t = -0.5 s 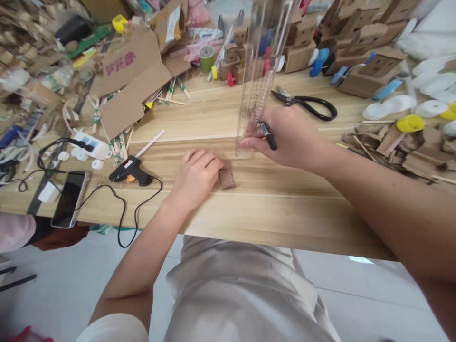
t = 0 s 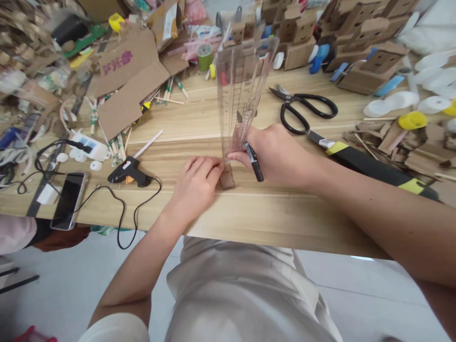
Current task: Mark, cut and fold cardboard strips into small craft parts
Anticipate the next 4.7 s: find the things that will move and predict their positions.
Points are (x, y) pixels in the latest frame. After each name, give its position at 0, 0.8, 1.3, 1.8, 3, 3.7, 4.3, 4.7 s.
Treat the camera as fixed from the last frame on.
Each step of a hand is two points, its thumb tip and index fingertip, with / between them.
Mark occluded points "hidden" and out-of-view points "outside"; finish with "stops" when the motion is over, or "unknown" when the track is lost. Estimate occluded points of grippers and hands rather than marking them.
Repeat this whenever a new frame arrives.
clear plastic ruler: (241, 103) (249, 79) (253, 139) stops
black marker pen: (254, 161) (266, 132) (276, 129) (251, 141) (259, 122) (273, 112) (269, 118) (271, 118)
narrow cardboard strip: (226, 175) (232, 175) (241, 171) (247, 172) (238, 146) (230, 128) (225, 127) (226, 136)
left hand: (211, 172)/(224, 171) (218, 169)/(224, 173) (227, 170)/(234, 164) (235, 170)/(235, 159) (245, 123)/(225, 143) (235, 116)/(223, 135) (228, 115)/(221, 142) (219, 109)/(216, 151)
right hand: (232, 154)/(228, 147) (249, 138)/(249, 135) (264, 145)/(263, 140) (240, 157)/(247, 145) (221, 138)/(243, 144) (220, 138)/(246, 135) (227, 123)/(250, 152) (230, 114)/(253, 155)

